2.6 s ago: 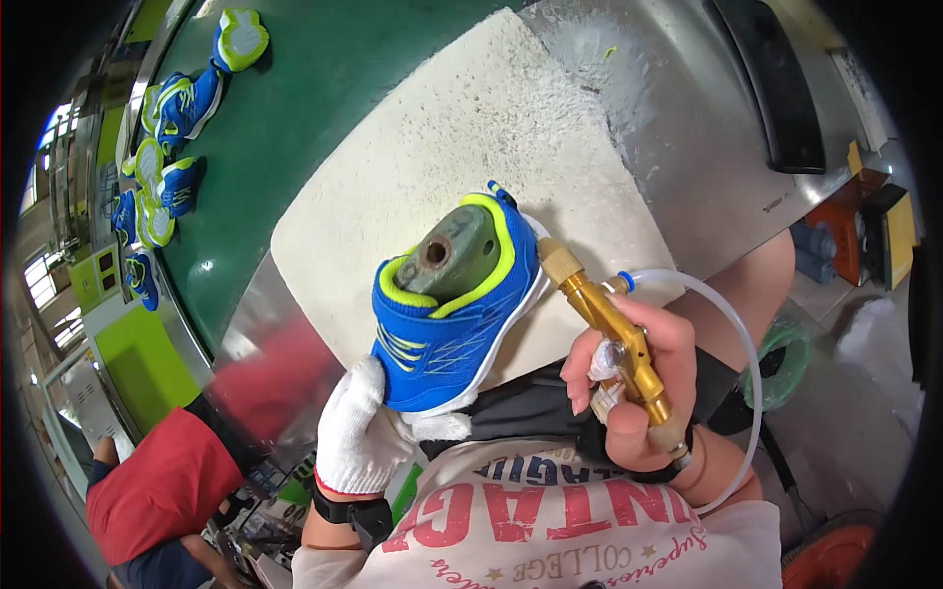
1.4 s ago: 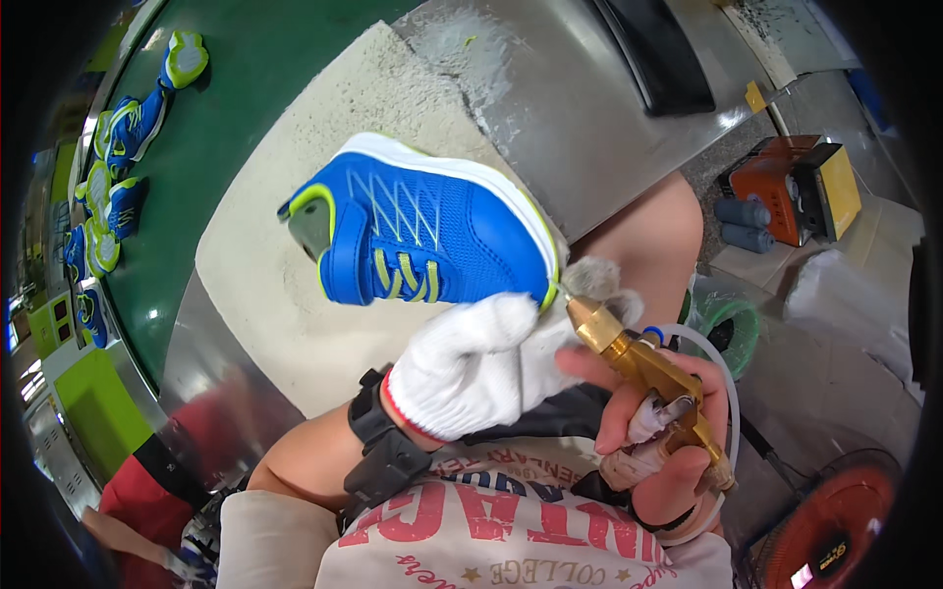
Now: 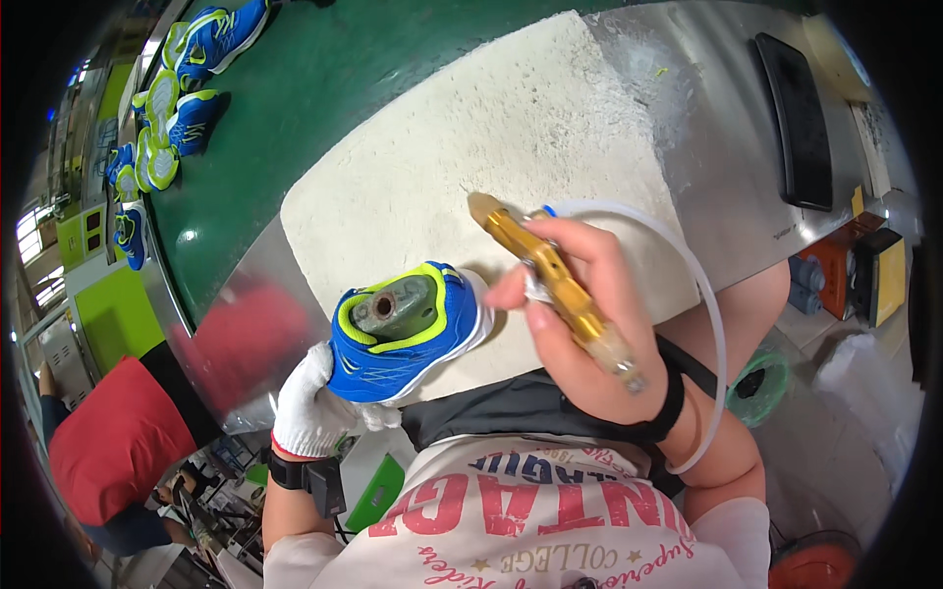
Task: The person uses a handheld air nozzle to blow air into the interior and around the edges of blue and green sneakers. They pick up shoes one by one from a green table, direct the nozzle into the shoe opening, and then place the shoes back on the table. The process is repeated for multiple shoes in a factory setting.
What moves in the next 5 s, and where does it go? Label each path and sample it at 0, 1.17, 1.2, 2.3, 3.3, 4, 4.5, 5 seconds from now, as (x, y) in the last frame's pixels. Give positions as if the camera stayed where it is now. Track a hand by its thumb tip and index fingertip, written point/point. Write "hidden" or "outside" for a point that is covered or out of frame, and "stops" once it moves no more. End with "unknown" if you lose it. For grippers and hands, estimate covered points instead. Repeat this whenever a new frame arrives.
brass air nozzle with hose: (553, 283) (661, 183) (663, 188) (733, 331) (658, 359) (736, 447) (702, 404) (738, 215)
blue and green sneaker: (405, 331) outside stops
blue and green sneaker: hidden outside outside (584, 128) (500, 269) (654, 298) (662, 184) outside
left hand: (312, 343)/(370, 336) outside outside (606, 169)/(582, 55) (389, 346)/(454, 323) (674, 374)/(703, 338) (714, 193)/(765, 259) (397, 20)/(456, 37)
right hand: (543, 308)/(534, 225) (635, 233)/(654, 122) (639, 238)/(659, 124) (722, 513)/(751, 308) (680, 472)/(640, 348) (751, 539)/(737, 432) (635, 510)/(681, 399) (763, 268)/(738, 195)

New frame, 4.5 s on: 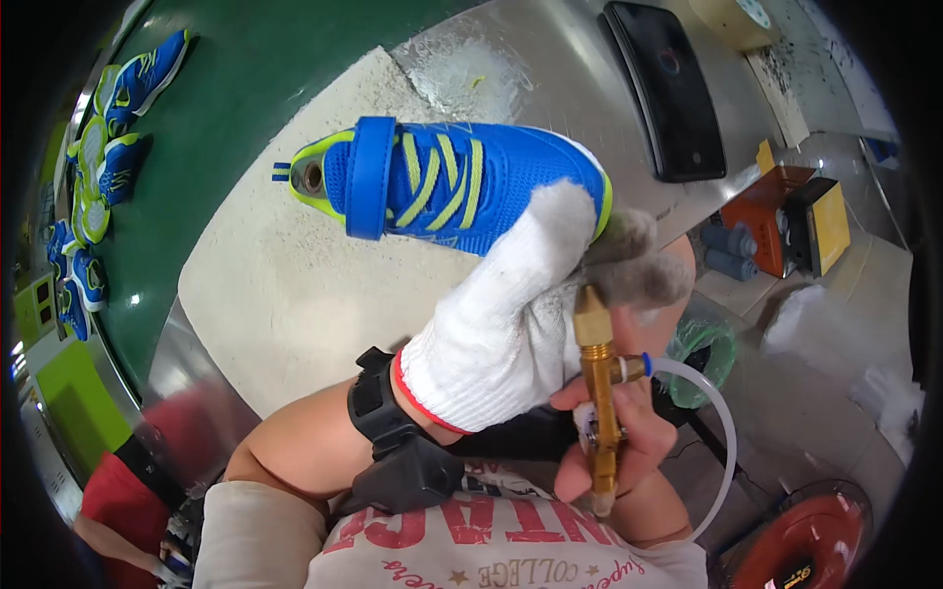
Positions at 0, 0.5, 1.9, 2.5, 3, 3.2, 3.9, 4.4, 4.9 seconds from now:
brass air nozzle with hose: (598, 395) (575, 191) (474, 517) (517, 355) (500, 352) (505, 333) (502, 491) (638, 466) (569, 430)
blue and green sneaker: (449, 184) (202, 68) outside stops
blue and green sneaker: (149, 75) (149, 75) (259, 372) (261, 230) (299, 257) (289, 291) (346, 354) (432, 341) (343, 216)
left hand: (522, 176)/(633, 230) (240, 87)/(298, 87) (307, 405)/(260, 243) (242, 191)/(302, 96) (166, 171)/(224, 139) (168, 266)/(225, 233) (310, 434)/(405, 404) (502, 365)/(599, 329) (434, 227)/(558, 263)
right hand: (544, 513)/(576, 394) (599, 239)/(585, 171) outside/(493, 510) (544, 522)/(532, 337) (582, 482)/(509, 330) (594, 398)/(504, 339) (488, 567)/(491, 471) (648, 570)/(633, 454) (543, 541)/(560, 414)

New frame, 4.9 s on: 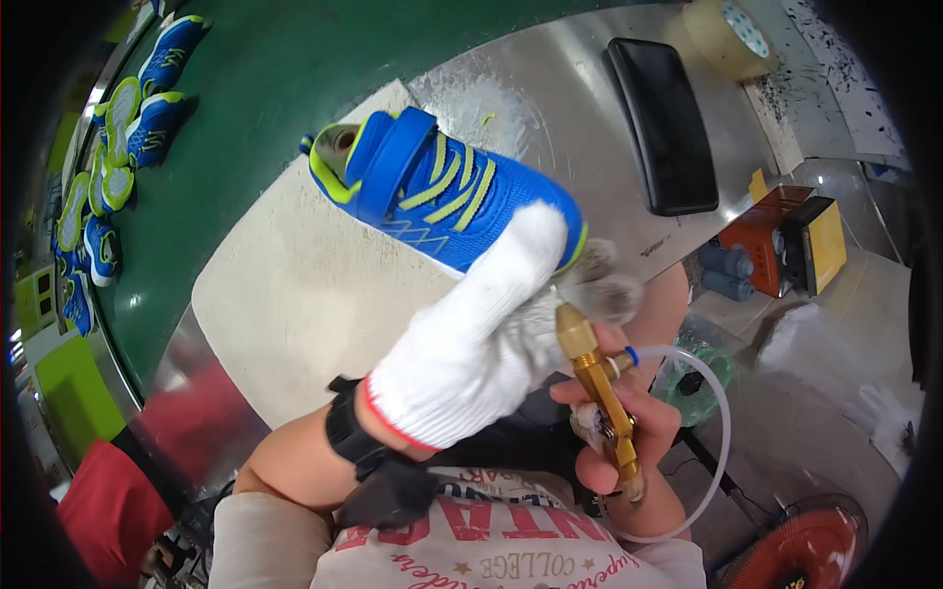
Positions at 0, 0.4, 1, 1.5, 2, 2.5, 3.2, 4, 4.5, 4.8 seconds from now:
brass air nozzle with hose: (601, 395) (575, 252) (558, 226) (483, 373) (469, 427) (448, 409) (464, 428) (565, 504) (528, 469) (528, 324)
blue and green sneaker: (442, 191) (270, 49) outside stops
blue and green sneaker: (155, 127) (155, 127) (166, 116) (266, 364) (268, 356) (278, 295) (318, 367) (375, 410) (347, 300) (204, 208)
left hand: (515, 208)/(596, 249) (272, 88)/(318, 92) (169, 129)/(166, 88) (260, 377)/(211, 272) (303, 389)/(313, 247) (200, 237)/(242, 179) (254, 429)/(314, 403) (421, 441)/(509, 396) (405, 305)/(519, 320) (214, 245)/(267, 222)
right hand: (578, 503)/(593, 381) (588, 346)/(574, 243) (559, 282)/(565, 211) (486, 485)/(510, 315) (485, 585)/(468, 422) (500, 531)/(449, 387) (482, 515)/(453, 394) (585, 582)/(576, 481) (501, 554)/(536, 464) (534, 419)/(548, 299)

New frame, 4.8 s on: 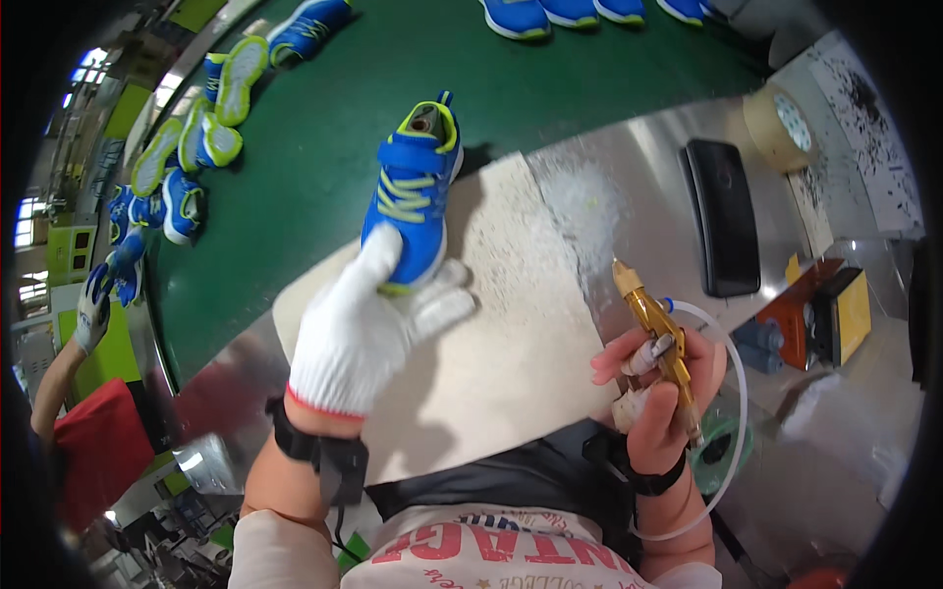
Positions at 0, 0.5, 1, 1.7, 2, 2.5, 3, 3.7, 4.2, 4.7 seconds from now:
brass air nozzle with hose: (656, 339) (642, 301) (628, 305) (569, 484) (590, 425) (566, 430) (554, 451) (610, 529) (606, 503) (628, 516)
blue and green sneaker: (413, 194) (461, 3) stops
blue and green sneaker: (309, 29) (309, 29) (285, 103) (427, 405) (439, 342) (412, 327) (405, 383) (491, 415) (500, 362) (456, 386)
left hand: (397, 231)/(436, 228) (381, 2)/outside (272, 94)/(257, 65) (463, 445)/(482, 328) (478, 371)/(480, 245) (340, 249)/(364, 204) (330, 424)/(385, 411) (508, 475)/(570, 449) (568, 395)/(622, 385) (525, 456)/(600, 423)
right hand: (665, 400)/(662, 326) (662, 341)/(642, 299) (613, 339)/(630, 276) outside/(584, 472) (549, 541)/(599, 417) (592, 531)/(572, 419) (570, 514)/(540, 447) outside/(611, 519) (559, 583)/(598, 497) outside/(646, 515)

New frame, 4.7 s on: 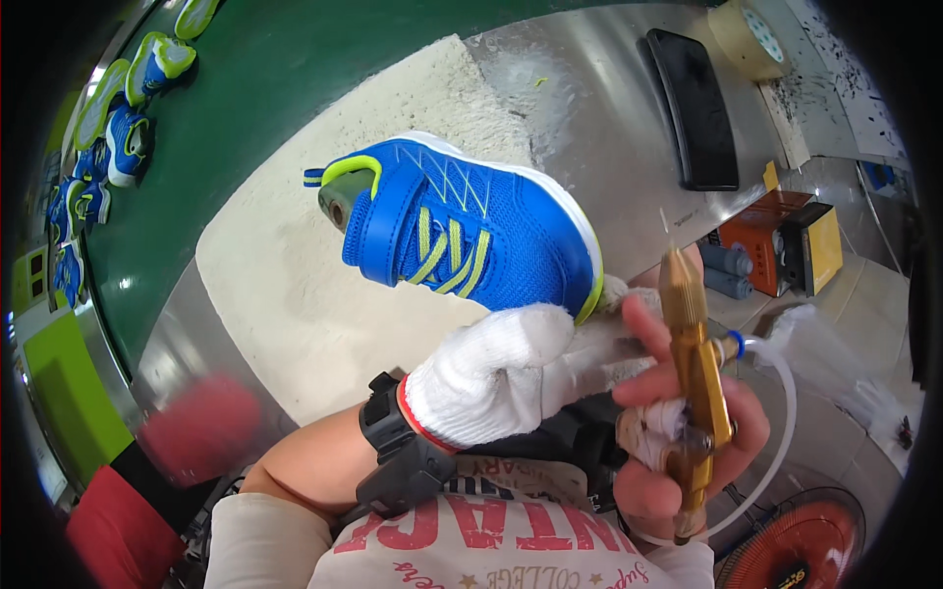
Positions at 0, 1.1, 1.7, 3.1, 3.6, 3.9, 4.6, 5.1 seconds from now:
brass air nozzle with hose: (695, 383) (611, 447) (615, 452) (569, 285) (524, 493) (586, 417) (544, 374) (500, 409)
blue and green sneaker: (460, 228) (447, 239) (448, 234) outside stops
blue and green sneaker: (169, 62) (169, 62) (169, 62) (167, 140) (342, 385) (347, 317) (339, 279) (354, 327)
left hand: (560, 315)/(631, 282) (550, 326)/(609, 306) (542, 309)/(604, 299) (129, 141)/(111, 124) (370, 434)/(378, 283) (393, 364)/(430, 190) (193, 198)/(246, 160) (274, 403)/(346, 381)
right hand: (648, 551)/(717, 378) (574, 550)/(641, 434) (561, 553)/(637, 444) (538, 337)/(578, 238) outside/(542, 478) outside/(609, 409) (620, 483)/(546, 359) (499, 520)/(490, 398)

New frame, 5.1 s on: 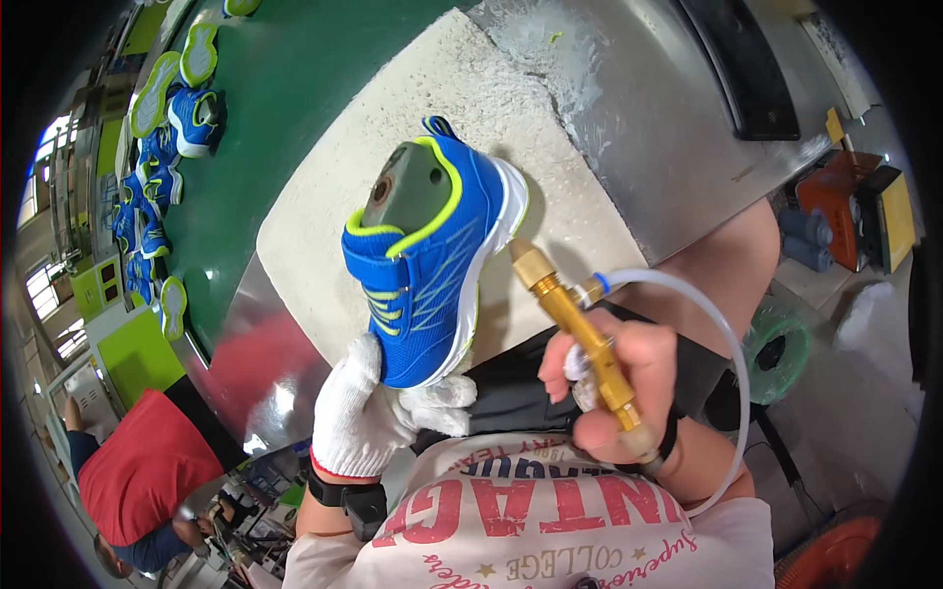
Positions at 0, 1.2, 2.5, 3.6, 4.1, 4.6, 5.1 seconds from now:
brass air nozzle with hose: (579, 336) (666, 377) (622, 140) (533, 331) (505, 321) (514, 297) (468, 418)
blue and green sneaker: (432, 262) (506, 144) outside outside hidden hidden hidden
blue and green sneaker: (193, 119) (193, 119) (181, 103) (337, 249) (335, 218) (354, 267) (382, 273)
left hand: (348, 338)/(424, 321) (597, 159)/(695, 191) (221, 105)/(188, 78) (323, 273)/(317, 128) (228, 168)/(277, 113) (251, 301)/(289, 267) (310, 365)/(401, 342)
right hand: (570, 463)/(570, 328) (612, 488)/(655, 380) (620, 165)/(634, 121) (546, 557)/(543, 307) (556, 481)/(496, 297) (579, 355)/(514, 275) (463, 504)/(450, 391)

